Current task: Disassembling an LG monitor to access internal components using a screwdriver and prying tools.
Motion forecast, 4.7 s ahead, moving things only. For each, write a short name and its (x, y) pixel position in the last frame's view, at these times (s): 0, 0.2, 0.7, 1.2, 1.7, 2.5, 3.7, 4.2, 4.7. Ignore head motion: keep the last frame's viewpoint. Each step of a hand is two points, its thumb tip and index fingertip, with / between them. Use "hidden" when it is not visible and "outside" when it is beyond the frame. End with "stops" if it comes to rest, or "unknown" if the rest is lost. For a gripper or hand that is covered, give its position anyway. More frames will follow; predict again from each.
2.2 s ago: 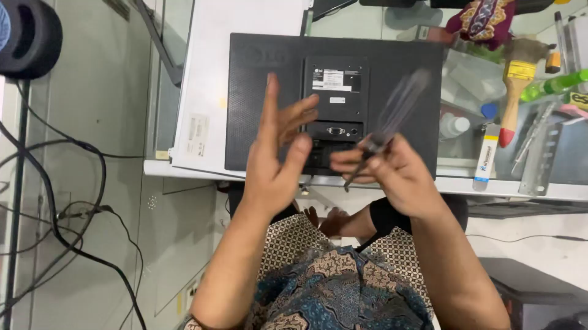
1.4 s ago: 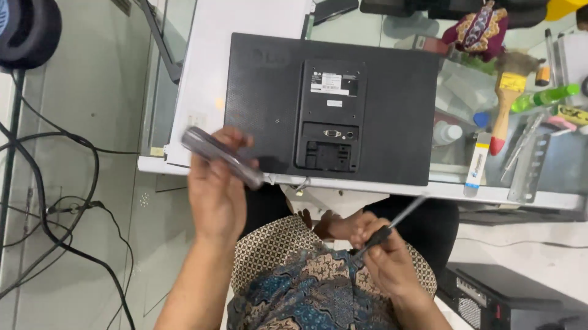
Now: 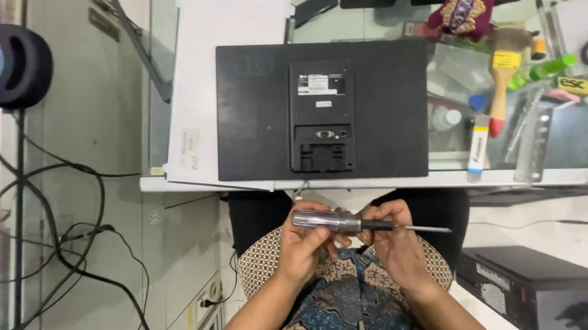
clear screwdriver handle: (325, 221) (336, 227) (297, 189) (453, 75) (409, 87) (380, 118) hidden hidden hidden
screwdriver shaft with black collar: (402, 226) (409, 226) (343, 254) (377, 124) (356, 124) (346, 131) hidden hidden hidden
left hand: (326, 229)/(325, 211) (340, 238)/(336, 218) (316, 216)/(314, 173) (300, 154)/(288, 125) (303, 155)/(290, 127) (303, 155)/(291, 128) (364, 129)/(380, 104) (348, 119)/(355, 134) (376, 128)/(404, 79)
right hand: (400, 224)/(380, 220) (387, 231)/(383, 227) (371, 256)/(339, 206) (402, 114)/(406, 93) (369, 119)/(375, 96) (346, 130)/(351, 120) (365, 133)/(371, 144) (374, 129)/(378, 143) (376, 142)/(381, 147)

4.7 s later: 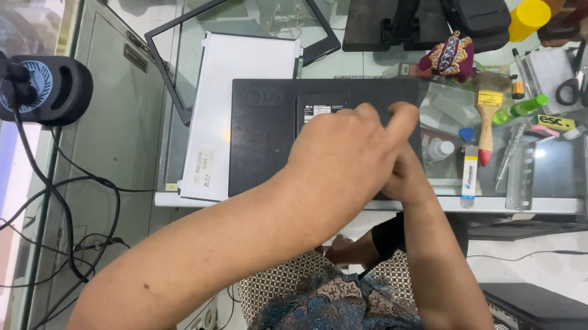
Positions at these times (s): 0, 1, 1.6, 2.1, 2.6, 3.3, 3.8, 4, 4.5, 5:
clear screwdriver handle: hidden hidden hidden hidden hidden (462, 112) (526, 134) outside (539, 236) (252, 182)
screwdriver shaft with black collar: hidden hidden hidden hidden hidden (380, 143) (433, 146) (506, 207) (457, 250) (312, 187)
left hand: (369, 151)/(390, 111) (363, 147)/(374, 130) (419, 152)/(370, 146) (379, 133)/(392, 127) (372, 132)/(372, 143) (317, 129)/(305, 134) (345, 161)/(344, 158) (367, 171)/(370, 167) (474, 152)/(453, 143) (295, 187)/(299, 182)
right hand: (371, 165)/(375, 170) (360, 159)/(376, 122) (377, 157)/(393, 161) (376, 157)/(386, 164) (367, 162)/(382, 169) (401, 136)/(409, 116) (467, 147)/(473, 128) (536, 207)/(544, 191) (484, 250)/(488, 230) (365, 204)/(359, 181)

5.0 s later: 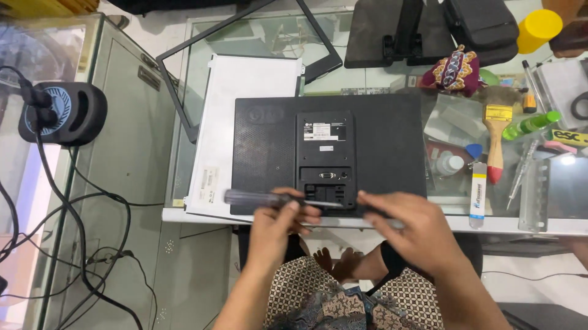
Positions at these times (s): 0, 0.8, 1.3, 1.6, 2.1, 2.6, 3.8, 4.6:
clear screwdriver handle: (254, 198) (231, 119) (235, 112) (238, 118) (248, 124) (248, 119) (261, 119) (259, 121)
screwdriver shaft with black collar: (314, 204) (288, 129) (290, 126) (291, 127) (295, 126) (302, 134) (308, 136) (307, 137)
left hand: (297, 203)/(302, 198) (277, 121)/(282, 127) (282, 120)/(286, 123) (283, 123)/(289, 127) (289, 123)/(290, 123) (292, 129)/(295, 130) (304, 131)/(301, 129) (301, 129)/(301, 130)
right hand: (367, 221)/(361, 198) (350, 162)/(353, 129) (351, 159)/(354, 128) (350, 157)/(352, 127) (353, 158)/(354, 127) stops

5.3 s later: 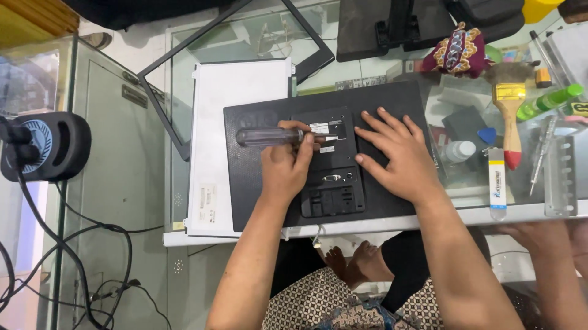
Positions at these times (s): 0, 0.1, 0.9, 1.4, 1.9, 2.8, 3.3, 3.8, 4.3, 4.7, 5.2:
clear screwdriver handle: (265, 137) (269, 138) (264, 136) (290, 126) (287, 115) (206, 148) (212, 143) (213, 144) (225, 153) (229, 160) (265, 118)
screwdriver shaft with black collar: (315, 137) (317, 137) (310, 137) hidden hidden (263, 134) (270, 136) (273, 139) (276, 134) (277, 133) (304, 131)
left hand: (312, 136)/(310, 132) (316, 135)/(312, 132) (304, 138)/(299, 134) (316, 133)/(307, 150) (317, 127)/(304, 139) (237, 139)/(245, 141) (242, 139)/(252, 140) (246, 139)/(254, 141) (258, 139)/(258, 137) (272, 134)/(275, 132) (309, 123)/(308, 131)
right hand: (355, 160)/(355, 132) (356, 159)/(354, 132) (355, 160)/(354, 133) (355, 159)/(354, 134) (354, 160)/(354, 134) (321, 139)/(316, 128) (310, 133)/(305, 130) (320, 149)/(314, 138) (323, 161)/(315, 138) (328, 166)/(335, 126) (323, 168)/(331, 124)

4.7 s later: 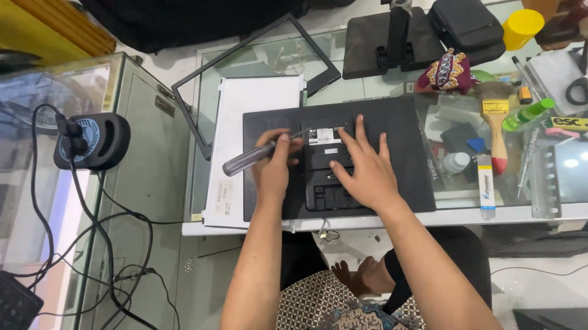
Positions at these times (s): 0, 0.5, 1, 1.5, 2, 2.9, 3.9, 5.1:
clear screwdriver handle: (246, 159) (280, 125) (282, 149) (273, 153) (281, 127) (306, 217) (447, 183) (447, 183)
screwdriver shaft with black collar: (289, 138) (313, 138) (314, 142) (311, 142) (316, 138) (278, 165) (444, 134) (444, 134)
slim metal craft knife: (527, 162) (527, 162) (527, 162) (527, 162) (527, 162) (527, 162) (527, 162) (310, 147)
left hand: (285, 135)/(288, 134) (317, 128)/(316, 135) (320, 136)/(321, 146) (316, 134)/(319, 145) (323, 128)/(322, 138) (300, 185)/(298, 164) (294, 202)/(287, 180) (311, 159)/(319, 148)
right hand: (333, 165)/(340, 131) (328, 167)/(337, 130) (328, 168)/(336, 130) (330, 166)/(337, 130) (328, 167)/(340, 129) (347, 163)/(346, 142) (478, 168)/(472, 164) (338, 164)/(339, 132)

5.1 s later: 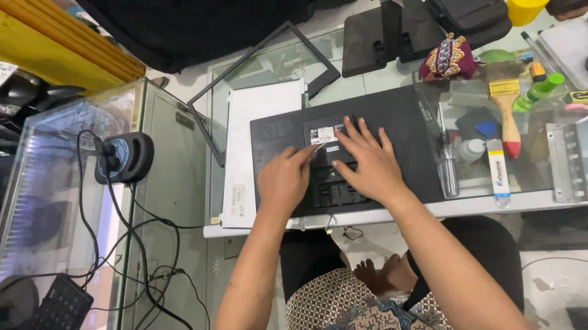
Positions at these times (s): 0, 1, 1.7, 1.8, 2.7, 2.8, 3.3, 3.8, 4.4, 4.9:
slim metal craft knife: (314, 149) (321, 144) (320, 138) (322, 144) (318, 134) (313, 126) (336, 130) (348, 128) (329, 121) (350, 135)
left hand: (308, 161)/(315, 150) (309, 155)/(325, 144) (312, 151)/(322, 139) (311, 157)/(322, 145) (322, 145)/(324, 129) (312, 138)/(310, 129) (326, 139)/(327, 136) (323, 131)/(325, 138) (322, 135)/(317, 135) (325, 138)/(328, 141)
right hand: (335, 164)/(334, 133) (334, 164)/(334, 134) (336, 166)/(341, 130) (335, 166)/(342, 130) (337, 167)/(342, 130) (340, 164)/(345, 126) (353, 156)/(355, 126) (352, 156)/(355, 128) (366, 154)/(365, 122) (367, 152)/(366, 122)

